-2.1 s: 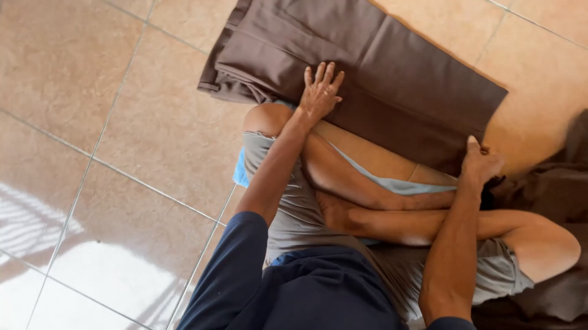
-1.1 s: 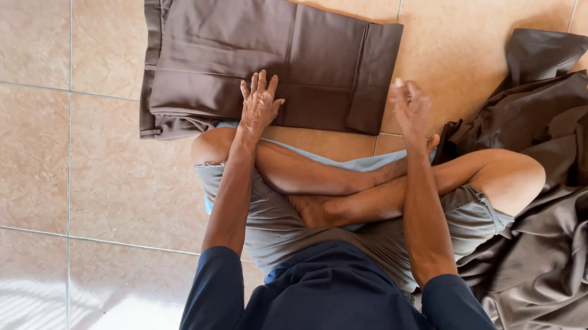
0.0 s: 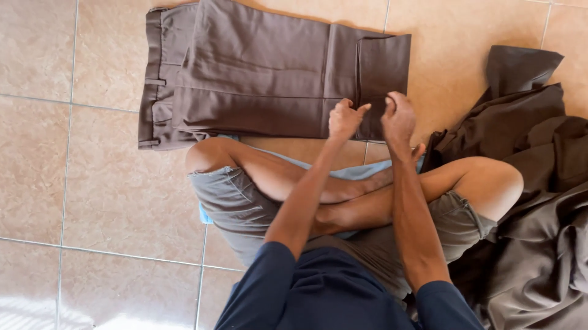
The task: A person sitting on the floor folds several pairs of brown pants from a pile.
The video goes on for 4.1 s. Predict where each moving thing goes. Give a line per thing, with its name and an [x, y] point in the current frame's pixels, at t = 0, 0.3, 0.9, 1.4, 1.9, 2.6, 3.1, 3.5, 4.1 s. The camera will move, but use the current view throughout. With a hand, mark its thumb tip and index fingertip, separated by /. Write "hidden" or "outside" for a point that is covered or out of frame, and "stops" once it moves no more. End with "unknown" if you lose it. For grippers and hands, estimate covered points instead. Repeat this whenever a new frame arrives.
brown pants: [276, 78] [280, 79] [276, 83] [285, 82] [284, 85] [298, 89] [300, 88] [301, 94] [257, 79]
left hand: [369, 107]/[353, 108] [334, 99]/[336, 101] [324, 106]/[319, 104] [325, 112]/[318, 108] [293, 110]/[285, 107] [302, 113]/[290, 97] [300, 117]/[287, 93] [302, 126]/[296, 112] [313, 131]/[318, 134]
right hand: [389, 99]/[388, 93] [388, 105]/[398, 100] [389, 105]/[395, 112] [408, 114]/[411, 113] [403, 108]/[408, 108] [418, 112]/[423, 114] [426, 111]/[428, 114] [433, 100]/[437, 100] [253, 28]/[263, 19]

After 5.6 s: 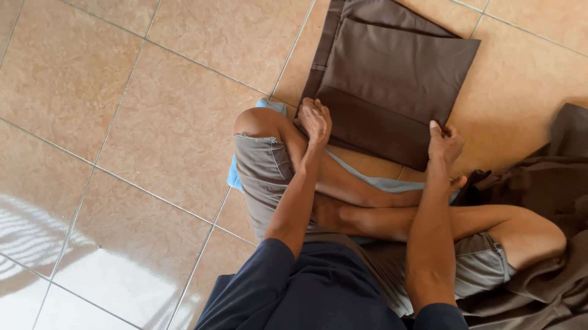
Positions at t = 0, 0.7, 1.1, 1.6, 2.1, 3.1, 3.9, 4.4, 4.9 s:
brown pants: [388, 84] [389, 80] [394, 81] [399, 38] [404, 82] [410, 87] [406, 83] [416, 78] [403, 77]
left hand: [316, 100]/[316, 105] [331, 89]/[302, 77] [347, 80]/[340, 57] [474, 17]/outside [382, 160]/[387, 145] [347, 122]/[338, 119] [335, 150]/[328, 136] [360, 49]/[354, 24] [340, 93]/[326, 79]
right hand: [433, 122]/[443, 126] [408, 115]/[432, 101] [416, 115]/[438, 109] [579, 17]/outside [407, 139]/[418, 147] [375, 146]/[374, 158] [465, 138]/[496, 126] [426, 141]/[451, 127] [423, 141]/[442, 128]

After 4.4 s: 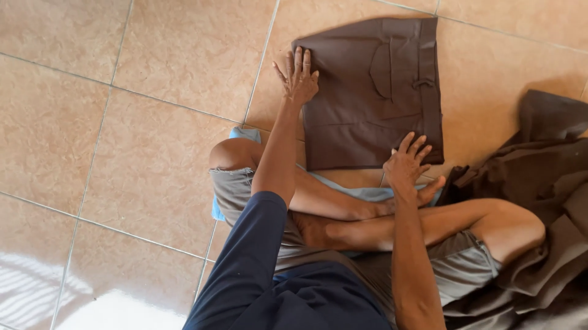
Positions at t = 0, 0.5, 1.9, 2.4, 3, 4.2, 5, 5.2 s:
brown pants: [372, 93] [361, 87] [362, 94] [368, 89] [364, 89] [361, 102] [342, 97] [294, 87]
left hand: [316, 73]/[307, 51] [304, 116]/[288, 105] [318, 129]/[306, 101] [316, 127]/[305, 99] [294, 116]/[283, 111] [302, 108]/[289, 106] [275, 108]/[269, 101] [191, 129]/[183, 121]
right hand: [392, 152]/[412, 135] [389, 152]/[405, 137] [420, 100]/[430, 104] [410, 119]/[428, 120] [408, 129]/[420, 129] [411, 122]/[428, 124] [396, 101]/[401, 100] [337, 82]/[341, 82]

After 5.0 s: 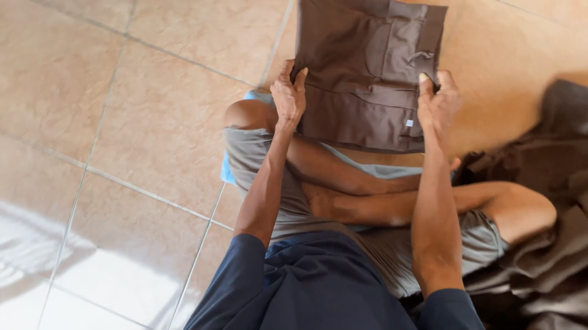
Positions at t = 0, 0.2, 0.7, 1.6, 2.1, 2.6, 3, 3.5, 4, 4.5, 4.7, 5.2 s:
brown pants: [366, 75] [312, 60] [129, 143] [137, 202] [157, 168] stops
left hand: [304, 70]/[298, 62] [223, 75]/[215, 67] [16, 249]/outside [136, 267]/[124, 279] [132, 204]/[100, 211] [323, 101]/[314, 79] [505, 161]/[524, 137] outside outside outside outside outside
right hand: [426, 78]/[431, 78] [372, 48]/[377, 48] [111, 117]/[118, 114] [177, 185]/[156, 169] [193, 115]/[184, 84] [463, 105]/[502, 90] outside outside outside outside outside outside

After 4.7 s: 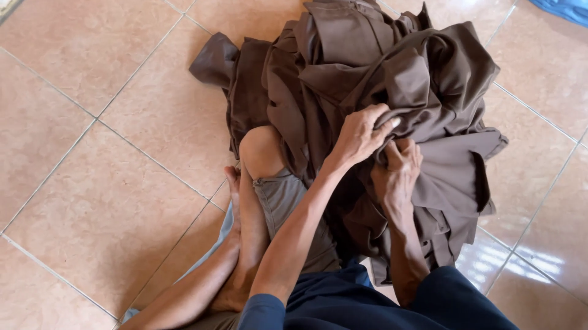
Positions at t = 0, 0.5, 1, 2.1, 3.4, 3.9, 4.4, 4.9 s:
brown pants: [436, 110] [326, 115] [189, 180] [152, 231] [97, 261] [148, 229] [138, 237] [85, 296]
left hand: [397, 124]/[394, 122] [202, 109]/[213, 112] [12, 258]/[33, 257] [169, 265]/[155, 270] [110, 285]/[102, 276] [168, 261]/[150, 275] [171, 268]/[142, 269] [146, 266]/[111, 273]
right hand: [380, 152]/[380, 152] [222, 146]/[228, 152] [93, 275]/[48, 263] [163, 253]/[153, 221] [139, 293]/[124, 270] [214, 239]/[219, 224] [188, 232]/[128, 230] [101, 282]/[87, 270]

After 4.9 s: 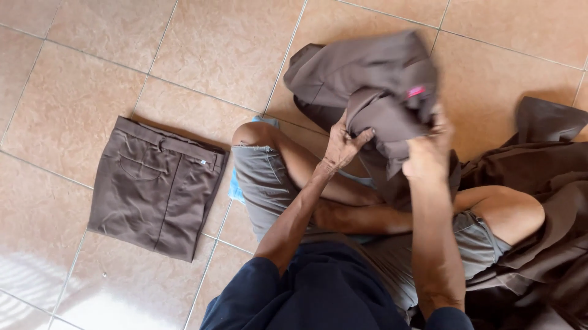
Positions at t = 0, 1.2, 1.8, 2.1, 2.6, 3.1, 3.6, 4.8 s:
brown pants: [372, 101] [380, 88] [368, 99] [378, 88] [354, 89] [349, 101] [357, 96] [381, 95]
left hand: [380, 134]/[365, 102] [346, 104]/[337, 102] [357, 126]/[364, 111] [399, 130]/[388, 92] [405, 109]/[407, 93] [312, 92]/[311, 101] [305, 87]/[308, 93] [361, 39]/[358, 31]
right hand: [392, 115]/[411, 103] [460, 113]/[495, 117] [467, 118]/[469, 121] [469, 109]/[475, 89] [424, 120]/[419, 95] [404, 155]/[405, 120] [426, 122]/[431, 92] [448, 144]/[456, 162]

